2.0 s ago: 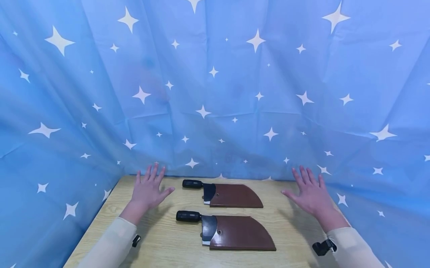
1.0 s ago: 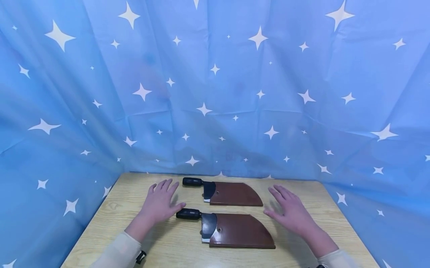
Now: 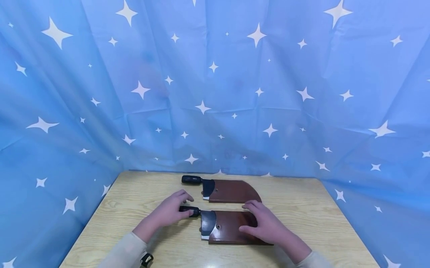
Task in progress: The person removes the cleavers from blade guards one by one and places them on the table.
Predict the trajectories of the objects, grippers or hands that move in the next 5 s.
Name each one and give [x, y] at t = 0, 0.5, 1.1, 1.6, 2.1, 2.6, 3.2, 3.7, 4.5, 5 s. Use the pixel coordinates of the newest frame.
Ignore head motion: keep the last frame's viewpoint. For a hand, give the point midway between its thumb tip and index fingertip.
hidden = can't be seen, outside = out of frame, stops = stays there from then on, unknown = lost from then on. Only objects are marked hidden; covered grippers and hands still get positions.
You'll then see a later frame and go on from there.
brown leather blade guard: [240, 228] [240, 228] [239, 228] [241, 227] [243, 225] [245, 226] [247, 226] [251, 221] [253, 223] [255, 222]
right hand: [246, 217] [231, 225] [225, 229] [227, 227] [230, 225] [229, 226] [231, 225] [236, 221] [237, 223] [240, 222]

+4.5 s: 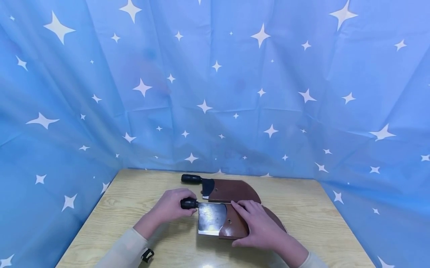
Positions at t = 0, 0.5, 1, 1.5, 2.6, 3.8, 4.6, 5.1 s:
black-handled cleaver: [208, 215] [206, 214] [206, 214] [204, 213] [203, 213] [201, 213] stops
brown leather blade guard: [253, 223] [255, 222] [258, 223] [260, 221] [262, 222] [266, 222] stops
left hand: [200, 206] [198, 205] [199, 204] [198, 203] [196, 203] [193, 202] [190, 202] [189, 201]
right hand: [237, 222] [240, 222] [243, 223] [244, 222] [246, 222] [251, 221] stops

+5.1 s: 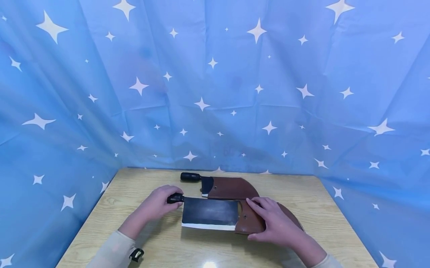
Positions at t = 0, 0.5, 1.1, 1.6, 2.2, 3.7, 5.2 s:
black-handled cleaver: [197, 211] [196, 210] [193, 211] [186, 212] [182, 214] [183, 216] [183, 218]
brown leather blade guard: [268, 219] [269, 218] [271, 219] [275, 220] [280, 221] [271, 224] [262, 226]
left hand: [187, 199] [186, 198] [183, 200] [177, 200] [173, 204] [174, 209] [201, 179]
right hand: [253, 218] [254, 217] [256, 218] [262, 220] [268, 221] [260, 225] [245, 189]

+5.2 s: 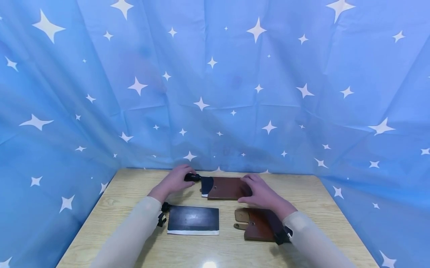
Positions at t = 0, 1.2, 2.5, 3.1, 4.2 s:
right hand: [245, 189] [225, 189] [227, 188] [230, 189] [231, 188]

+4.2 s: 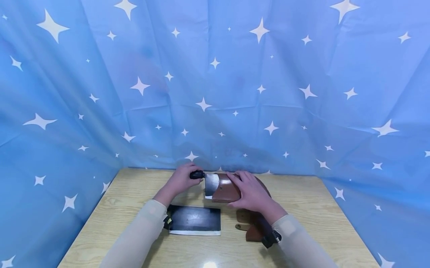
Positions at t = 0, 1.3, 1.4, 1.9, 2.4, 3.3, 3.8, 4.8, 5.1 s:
black-handled cleaver: [211, 183] [211, 185] [211, 186] [209, 184] [207, 184] [205, 185] [202, 184] [199, 183] [198, 182]
brown leather blade guard: [241, 188] [240, 191] [240, 191] [240, 190] [245, 189] [248, 190] [251, 189] [254, 189] [255, 189]
left hand: [208, 176] [207, 178] [207, 178] [206, 177] [201, 175] [199, 176] [195, 176] [192, 174] [190, 174]
right hand: [233, 189] [234, 192] [233, 192] [234, 192] [238, 191] [241, 192] [244, 191] [247, 191] [249, 190]

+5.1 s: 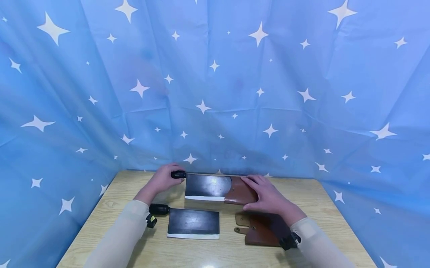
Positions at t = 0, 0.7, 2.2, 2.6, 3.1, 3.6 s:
black-handled cleaver: [197, 185] [192, 186] [185, 191] stops
brown leather blade guard: [254, 191] [259, 191] [266, 195] stops
left hand: [189, 176] [183, 177] [177, 183] stops
right hand: [248, 193] [253, 191] [265, 195] stops

